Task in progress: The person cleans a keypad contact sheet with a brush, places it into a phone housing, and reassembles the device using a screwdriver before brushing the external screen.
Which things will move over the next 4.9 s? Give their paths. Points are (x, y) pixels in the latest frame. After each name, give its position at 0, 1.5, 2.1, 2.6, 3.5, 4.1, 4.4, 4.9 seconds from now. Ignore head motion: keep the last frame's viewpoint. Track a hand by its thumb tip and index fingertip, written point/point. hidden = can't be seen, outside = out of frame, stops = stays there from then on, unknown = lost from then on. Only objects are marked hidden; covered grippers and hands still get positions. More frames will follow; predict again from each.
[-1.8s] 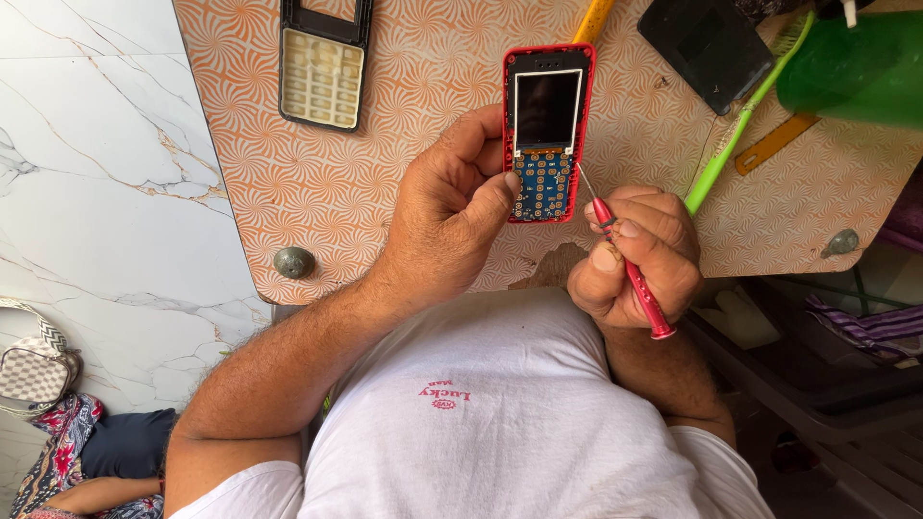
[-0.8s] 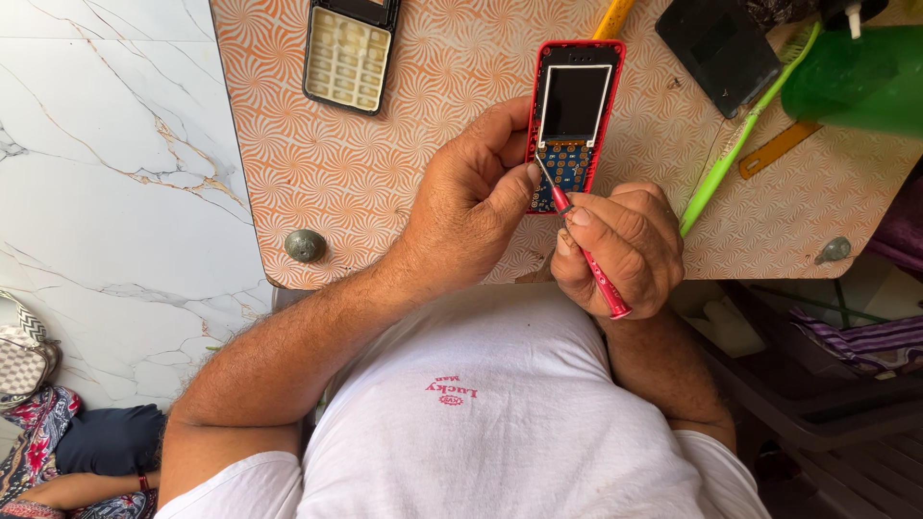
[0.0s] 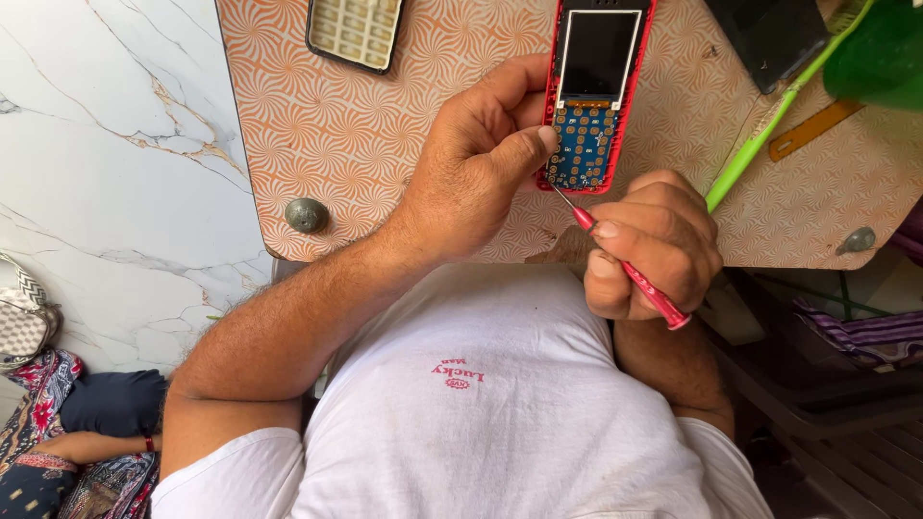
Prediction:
red phone body with screen and circuit board: (593, 89) (520, 50) (530, 58) (533, 66) (538, 96) (548, 99) (578, 98) (597, 99)
red precision screwdriver: (626, 264) (706, 89) stops
white keypad contact sheet: hidden (588, 157) (592, 167) (607, 185) (598, 148) (619, 135) (656, 142) (620, 174)
left hand: (552, 140)/(582, 69) (489, 104)/(490, 28) (509, 111)/(511, 38) (524, 113)/(528, 44) (565, 151)/(545, 73) (564, 140)/(561, 70) (545, 118)/(587, 68) (552, 148)/(594, 72)
right hand: (599, 254)/(617, 229) (636, 177)/(684, 145) (583, 192)/(609, 157) (585, 194)/(611, 174) (610, 169)/(621, 186) (655, 146)/(685, 104) (689, 153)/(715, 139) (654, 175)/(680, 148)

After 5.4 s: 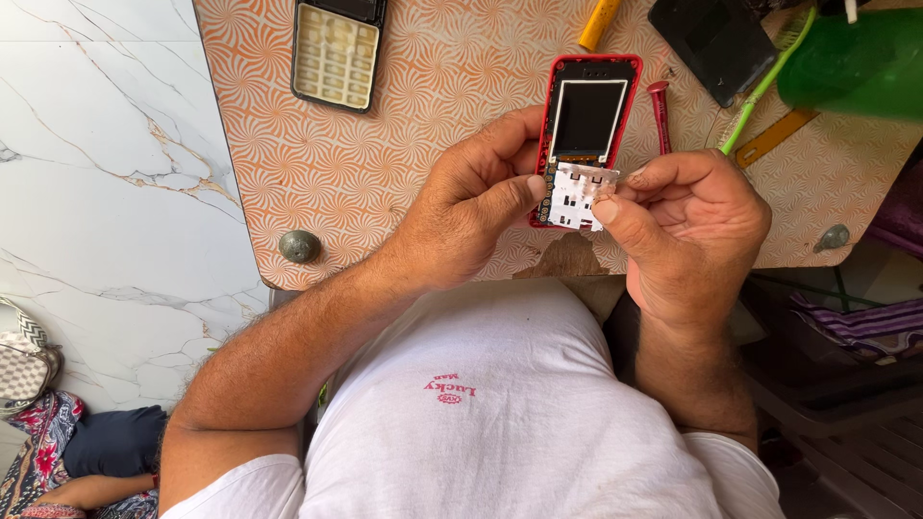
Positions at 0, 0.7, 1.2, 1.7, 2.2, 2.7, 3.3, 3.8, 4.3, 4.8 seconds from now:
left hand: (535, 191)/(571, 113) (541, 187)/(576, 123) (538, 196)/(575, 121) (543, 198)/(576, 126) (537, 206)/(578, 120) (544, 204)/(579, 126) (549, 205)/(580, 128) (550, 206)/(582, 129) (537, 211)/(579, 136) (534, 215)/(582, 133)
right hand: (609, 200)/(641, 185) (601, 194)/(634, 183) (599, 189)/(630, 185) (594, 190)/(628, 186) (596, 190)/(626, 188) (595, 189)/(625, 190) (594, 188)/(626, 191) (597, 191)/(629, 194) (598, 191)/(632, 195) (592, 192)/(625, 199)

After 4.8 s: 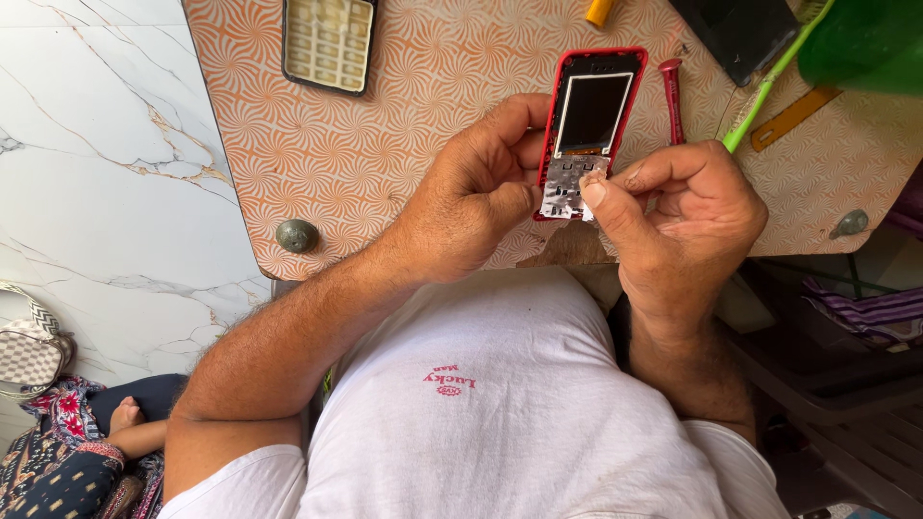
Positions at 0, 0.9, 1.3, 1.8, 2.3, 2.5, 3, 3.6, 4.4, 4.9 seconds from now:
red phone body with screen and circuit board: (590, 133) (584, 134) (585, 134) (587, 135) (587, 135) (585, 137) (583, 136) (575, 128) (567, 126) (567, 131)
left hand: (536, 203)/(585, 114) (555, 189)/(582, 117) (556, 189)/(583, 119) (554, 190)/(585, 118) (554, 190)/(586, 117) (552, 189)/(583, 117) (547, 189)/(584, 121) stops
right hand: (596, 177)/(631, 184) (594, 178)/(626, 183) (594, 178)/(627, 181) (595, 181)/(629, 181) (595, 180)/(628, 183) (595, 182)/(625, 184) (595, 182)/(625, 184) (586, 186)/(625, 180) (588, 181)/(625, 178) (599, 167)/(617, 155)

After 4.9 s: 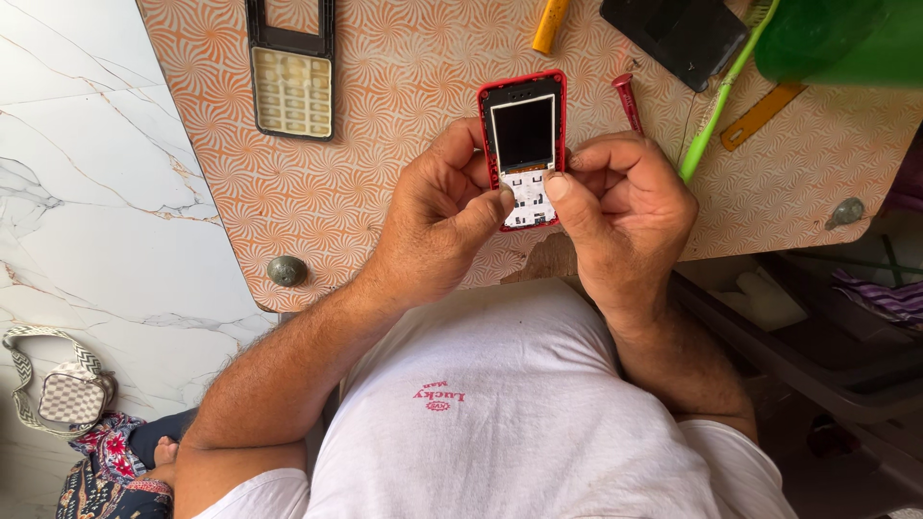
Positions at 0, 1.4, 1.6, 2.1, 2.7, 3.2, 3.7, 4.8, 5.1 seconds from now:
red phone body with screen and circuit board: (525, 150) (513, 140) (513, 141) (514, 139) (504, 141) (498, 136) (494, 131) (503, 131) (506, 130)
red precision screwdriver: (630, 110) (630, 110) (630, 110) (630, 110) (626, 129) (592, 259) (580, 249) (569, 251) (572, 244)
white keypad contact sheet: (528, 199) (520, 191) (520, 191) (520, 191) (515, 192) (510, 188) stops
left hand: (508, 199)/(527, 135) (499, 196)/(516, 122) (506, 188)/(517, 133) (499, 196)/(515, 123) (504, 174)/(512, 119) (499, 171)/(502, 110) (494, 166)/(498, 104) (498, 168)/(503, 107) (499, 172)/(502, 115)
right hand: (560, 180)/(576, 168) (538, 198)/(545, 165) (540, 199)/(545, 165) (539, 198)/(546, 162) (616, 160)/(642, 93) (564, 270)/(610, 262) (552, 257)/(587, 253) (543, 262)/(574, 259) (542, 259)/(581, 251)

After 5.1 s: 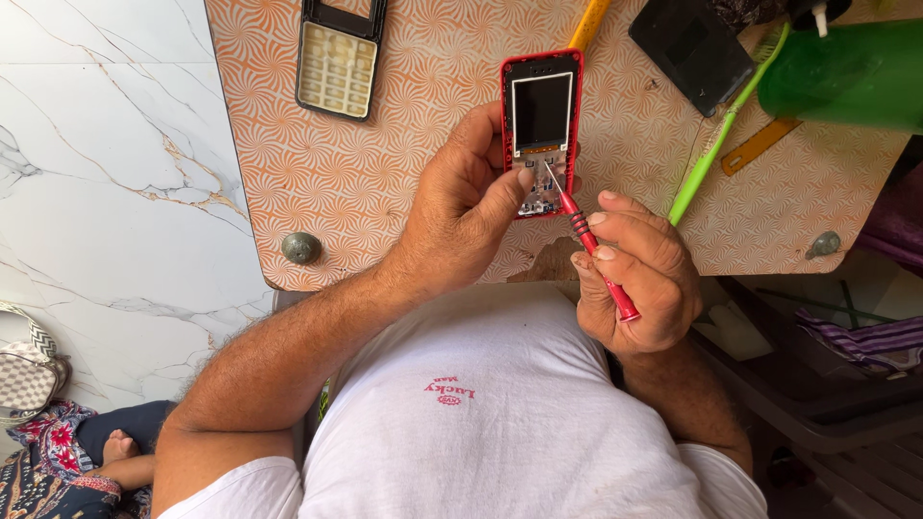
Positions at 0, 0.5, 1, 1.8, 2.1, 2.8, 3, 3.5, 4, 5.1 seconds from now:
red precision screwdriver: (593, 247) (571, 246) (565, 243) (582, 238) (611, 235) (614, 236) (608, 243) (593, 279) (583, 287) (701, 181)
right hand: (571, 258)/(611, 251) (551, 258)/(591, 255) (546, 251)/(586, 249) (564, 248)/(602, 246) (589, 244)/(630, 241) (592, 244)/(633, 241) (589, 250)/(626, 247) (573, 284)/(609, 289) (564, 289)/(598, 291) (642, 187)/(649, 180)

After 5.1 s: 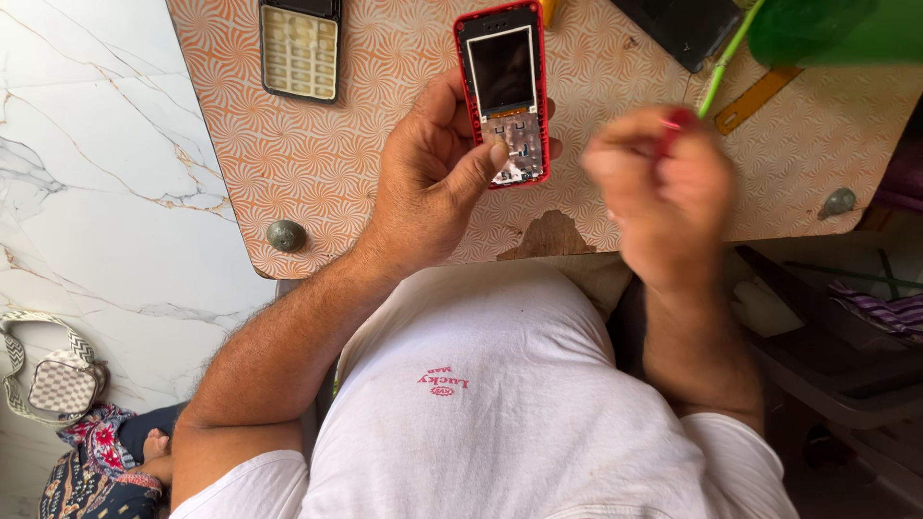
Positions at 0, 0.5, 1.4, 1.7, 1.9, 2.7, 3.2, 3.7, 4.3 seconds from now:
red precision screwdriver: (671, 134) (617, 137) (612, 135) (606, 137) (603, 138) (619, 132) (598, 130) (608, 126) (593, 124)
left hand: (506, 146)/(502, 77) (509, 162)/(510, 84) (514, 144)/(514, 91) (512, 143)/(512, 90) (512, 143)/(514, 94) (517, 140)/(521, 78) (514, 164)/(507, 56) (511, 168)/(514, 71) (516, 142)/(520, 82)
right hand: (612, 148)/(621, 140) (532, 146)/(559, 141) (544, 135)/(557, 145) (538, 133)/(558, 145) (544, 131)/(560, 145) (543, 158)/(558, 135) (525, 161)/(542, 130) (545, 150)/(547, 137) (537, 130)/(559, 151)

